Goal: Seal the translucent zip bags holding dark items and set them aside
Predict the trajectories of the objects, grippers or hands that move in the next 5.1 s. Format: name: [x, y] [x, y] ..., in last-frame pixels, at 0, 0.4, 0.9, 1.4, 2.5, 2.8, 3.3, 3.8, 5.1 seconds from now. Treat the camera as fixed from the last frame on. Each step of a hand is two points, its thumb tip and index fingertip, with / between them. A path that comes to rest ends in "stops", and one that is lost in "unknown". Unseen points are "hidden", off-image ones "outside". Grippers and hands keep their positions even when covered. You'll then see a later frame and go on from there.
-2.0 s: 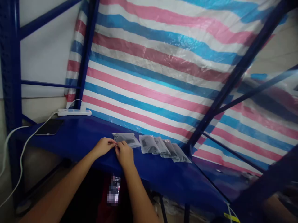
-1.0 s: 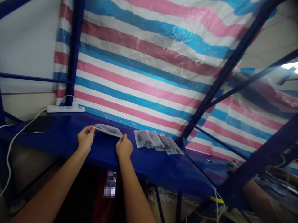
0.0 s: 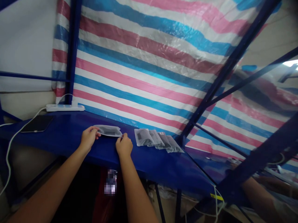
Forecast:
left hand: [97, 131]/[99, 130] [98, 131]/[99, 128] [100, 128]/[100, 128] [106, 131]/[106, 133] stops

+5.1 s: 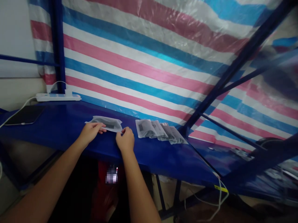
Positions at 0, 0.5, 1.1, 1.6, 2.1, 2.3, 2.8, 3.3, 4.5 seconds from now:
left hand: [104, 124]/[106, 126] [104, 124]/[106, 126] [105, 124]/[106, 126] [105, 123]/[106, 126] [106, 123]/[107, 126] [106, 123]/[108, 126] [105, 124]/[108, 126] [106, 125]/[107, 127] [119, 135]/[125, 134]

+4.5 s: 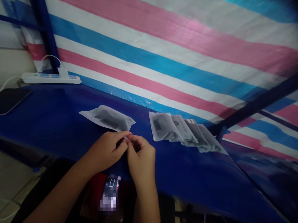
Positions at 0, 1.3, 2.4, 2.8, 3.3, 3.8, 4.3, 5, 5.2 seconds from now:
translucent zip bag with dark item: [110, 119] [129, 124] [141, 128] stops
left hand: [126, 141]/[134, 138] [118, 131]/[123, 127] [118, 128]/[118, 123] [116, 125]/[119, 122] [115, 125]/[117, 122] [116, 125]/[116, 122] [117, 125]/[117, 125] [117, 127]/[118, 127] [117, 129]/[118, 129]
right hand: [129, 140]/[126, 138] [154, 140]/[153, 140] [168, 140]/[170, 140] [168, 139]/[169, 138] [167, 138]/[165, 136] [167, 138]/[166, 137] [166, 139]/[166, 137] [164, 139]/[165, 136] [162, 140]/[165, 130]

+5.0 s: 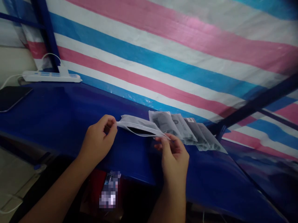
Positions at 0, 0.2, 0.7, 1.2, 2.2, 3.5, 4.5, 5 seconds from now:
translucent zip bag with dark item: [140, 126] [140, 126] [145, 131] [146, 132] [144, 130] [141, 130] [138, 129] [138, 129]
left hand: [116, 125]/[117, 125] [115, 126]/[117, 127] [122, 135]/[126, 135] [123, 139]/[126, 138] [119, 136]/[122, 136] [127, 138]/[125, 135] [120, 130]/[125, 131] [120, 131]/[125, 132]
right hand: [163, 136]/[164, 134] [160, 138]/[164, 128] [130, 141]/[123, 131] [129, 142]/[125, 137] [144, 141]/[143, 138] [138, 140]/[138, 135] [147, 138]/[147, 134] [148, 139]/[148, 135]

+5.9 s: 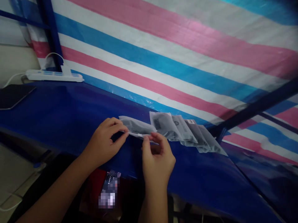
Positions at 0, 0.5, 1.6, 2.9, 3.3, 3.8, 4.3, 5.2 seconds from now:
translucent zip bag with dark item: [139, 128] [139, 129] [130, 127] [150, 134] [148, 135] [145, 133] [144, 133] [142, 135]
left hand: [125, 132]/[129, 133] [124, 132]/[128, 133] [124, 135]/[132, 135] [125, 136]/[130, 136] [127, 141]/[131, 143] [124, 140]/[129, 141] [123, 140]/[127, 142] [120, 138]/[124, 138]
right hand: [147, 137]/[151, 134] [145, 140]/[143, 137] [134, 143]/[125, 133] [133, 145]/[128, 132] [135, 144]/[133, 136] [160, 140]/[160, 135] [160, 142]/[158, 137] [169, 143]/[171, 139]

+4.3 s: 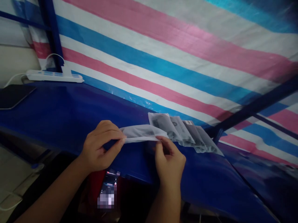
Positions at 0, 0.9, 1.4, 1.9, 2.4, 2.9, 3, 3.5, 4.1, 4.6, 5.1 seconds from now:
translucent zip bag with dark item: [143, 133] [142, 135] [142, 143] [145, 147] [102, 110] [92, 92] [85, 92] stops
translucent zip bag with dark item: [162, 125] [162, 125] [162, 125] [162, 125] [162, 125] [162, 125] [162, 125] [155, 127] [151, 129] [153, 122] [137, 106]
left hand: [123, 140]/[127, 141] [120, 138]/[124, 138] [116, 138]/[124, 141] [146, 171]/[150, 161] [98, 118]/[101, 113] [99, 94]/[100, 91] [114, 96]/[114, 93] [138, 114]/[139, 114] [139, 116]/[138, 114] [137, 114]/[136, 113] [126, 99]/[124, 99]
right hand: [158, 142]/[157, 137] [167, 143]/[169, 139] [167, 144]/[171, 136] [176, 144]/[176, 140] [176, 143]/[174, 139] [170, 142]/[167, 139] [169, 140]/[167, 136] [151, 115]/[158, 112] [144, 116]/[147, 109] [134, 120]/[134, 119] [150, 114]/[149, 115]

